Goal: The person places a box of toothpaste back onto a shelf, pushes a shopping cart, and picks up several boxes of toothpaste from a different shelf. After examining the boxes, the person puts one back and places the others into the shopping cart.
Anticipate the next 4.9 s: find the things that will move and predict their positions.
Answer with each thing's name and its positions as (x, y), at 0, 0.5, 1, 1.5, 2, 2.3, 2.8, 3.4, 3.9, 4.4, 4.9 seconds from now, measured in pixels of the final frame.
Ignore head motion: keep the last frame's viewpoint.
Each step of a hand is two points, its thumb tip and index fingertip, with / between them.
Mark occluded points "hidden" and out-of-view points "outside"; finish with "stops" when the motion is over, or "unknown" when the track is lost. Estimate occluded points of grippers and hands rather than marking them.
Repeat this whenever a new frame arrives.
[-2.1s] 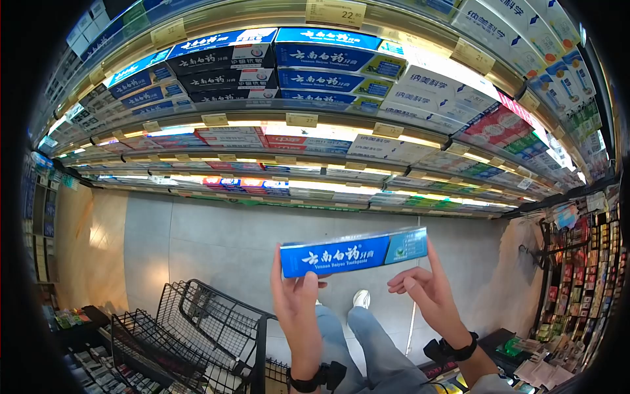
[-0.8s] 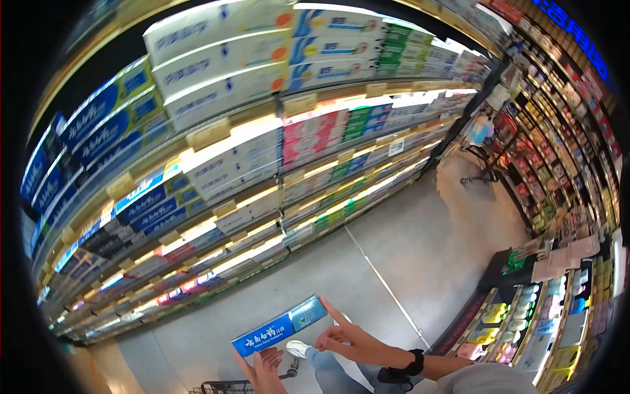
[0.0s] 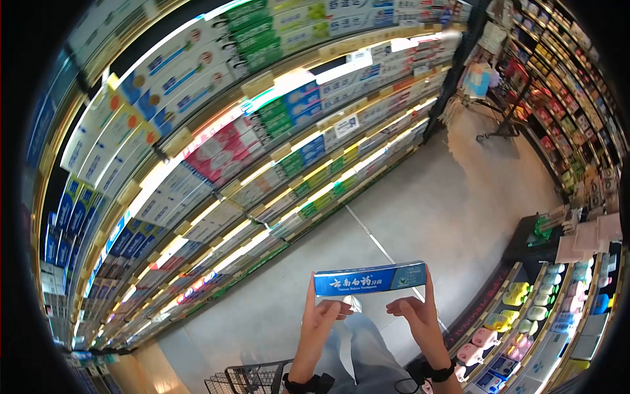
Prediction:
blue Yunnan Baiyao toothpaste box: (370, 279) (385, 269) (448, 245) (433, 238) (179, 352) (159, 371) (90, 365) hidden hidden hidden hidden
left hand: (336, 303)/(312, 276) (355, 291)/(326, 264) (410, 286)/(363, 233) (359, 351)/(250, 249) outside/(144, 370) outside/(125, 376) unknown
right hand: (403, 304)/(426, 269) (414, 298)/(436, 267) (484, 285)/(505, 241) (513, 303)/(533, 209) outside/(233, 303) outside/(209, 352) unknown

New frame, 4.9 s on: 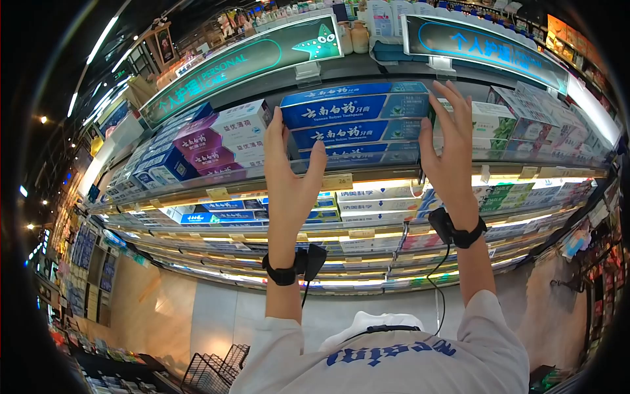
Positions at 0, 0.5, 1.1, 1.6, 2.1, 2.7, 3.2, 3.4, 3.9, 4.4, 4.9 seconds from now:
left hand: (320, 144)/(279, 108) (320, 145)/(279, 110) (309, 180)/(278, 141) (265, 276)/(263, 275) outside/(115, 340) outside/(119, 362) outside/(117, 389) outside unknown
right hand: (429, 120)/(428, 95) (427, 120)/(427, 95) (440, 142)/(445, 106) (439, 259)/(433, 253) (374, 312)/(366, 308) (365, 325)/(355, 320) (370, 322)/(361, 319) (374, 314)/(365, 311) (416, 290)/(409, 289) (394, 319)/(386, 322) outside

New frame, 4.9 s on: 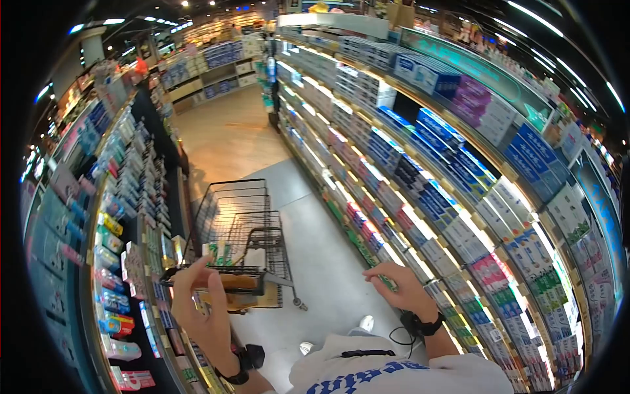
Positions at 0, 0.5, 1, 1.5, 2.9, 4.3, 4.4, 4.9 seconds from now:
black wire shopping cart: (239, 243) (239, 243) (232, 242) (236, 244) (256, 255) stops
left hand: (218, 278)/(201, 262) (231, 320)/(211, 301) (231, 317)/(218, 297) (214, 297)/(202, 278) (216, 321)/(213, 311) (220, 313)/(218, 307) stops
right hand: (375, 281)/(369, 275) (272, 299)/(272, 291) (254, 302)/(247, 282) (255, 298)/(252, 290) (202, 250)/(210, 250) (214, 277)/(219, 278) (216, 278)/(221, 279) (220, 274)/(221, 276)

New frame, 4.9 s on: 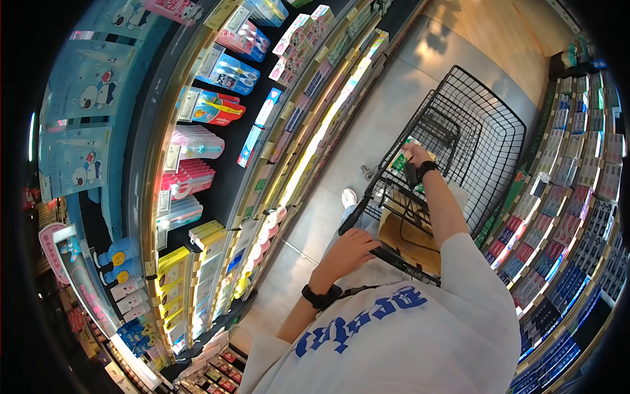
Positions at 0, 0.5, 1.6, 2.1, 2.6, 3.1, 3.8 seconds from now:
black wire shopping cart: (446, 164) (444, 163) (453, 166) (455, 174) (451, 149) stops
green and yellow Darlie toothpaste box: (400, 157) (399, 158) (402, 149) (426, 144) (355, 173) (283, 208) (220, 222)
green and yellow Darlie toothpaste box: hidden hidden hidden (435, 152) (378, 186) (300, 210) (374, 232)
green and yellow Darlie toothpaste box: hidden hidden hidden hidden (395, 178) (312, 204) (399, 240)
left hand: (374, 257)/(378, 246) (374, 257)/(378, 246) (375, 256)/(381, 244) (381, 253)/(384, 238) (354, 213)/(351, 181) (295, 233)/(304, 212) (223, 218)/(223, 213)
right hand: (401, 145)/(400, 144) (403, 147)/(406, 151) (405, 142)/(405, 146) (427, 137)/(424, 137) (377, 179)/(369, 167) (292, 210)/(299, 197) (365, 231)/(388, 203)

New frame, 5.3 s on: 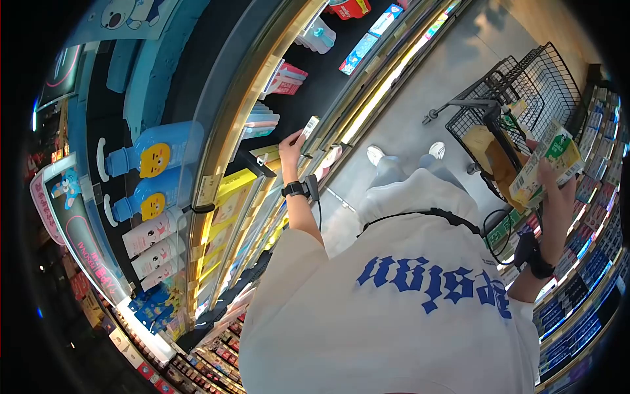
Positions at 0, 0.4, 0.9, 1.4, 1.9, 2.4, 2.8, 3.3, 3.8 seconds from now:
green and yellow Darlie toothpaste box: (541, 164) (540, 166) (538, 159) (538, 159) (538, 160) (540, 161) (542, 160) (485, 149) (421, 145)
green and yellow Darlie toothpaste box: (563, 170) (562, 171) (560, 164) (561, 164) (561, 163) (563, 164) (565, 166) (505, 136) (479, 140)
left hand: (304, 136)/(301, 130) (302, 135)/(302, 130) (303, 133)/(303, 128) (303, 134)/(302, 129) (303, 132)/(302, 128) (306, 131)/(299, 125) (311, 136)/(299, 128) (411, 124)/(420, 104) (395, 130)/(391, 106)
right hand: (545, 158)/(544, 141) (544, 159)/(543, 142) (540, 157)/(539, 138) (541, 155)/(539, 138) (541, 155)/(540, 138) (542, 157)/(541, 140) (543, 159)/(542, 140) (480, 147)/(483, 133) (460, 162)/(465, 144)

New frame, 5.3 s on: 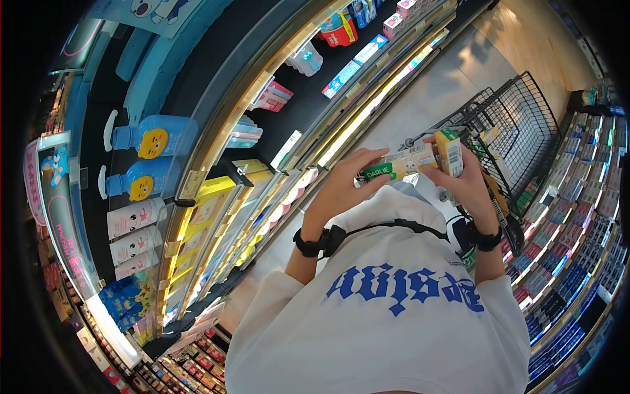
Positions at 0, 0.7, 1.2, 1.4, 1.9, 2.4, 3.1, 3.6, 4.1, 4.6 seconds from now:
green and yellow Darlie toothpaste box: (396, 165) (284, 147) stops
green and yellow Darlie toothpaste box: (449, 153) (446, 160) (453, 162) stops
left hand: (389, 184)/(388, 149) (279, 157)/(272, 150) (282, 156)/(274, 148) (283, 156)/(276, 148) (283, 156)/(277, 147) (279, 150)/(272, 147) (268, 150)/(272, 151) (276, 154)/(273, 151) stops
right hand: (426, 170)/(427, 145) (427, 171)/(428, 152) (435, 172)/(436, 154) stops

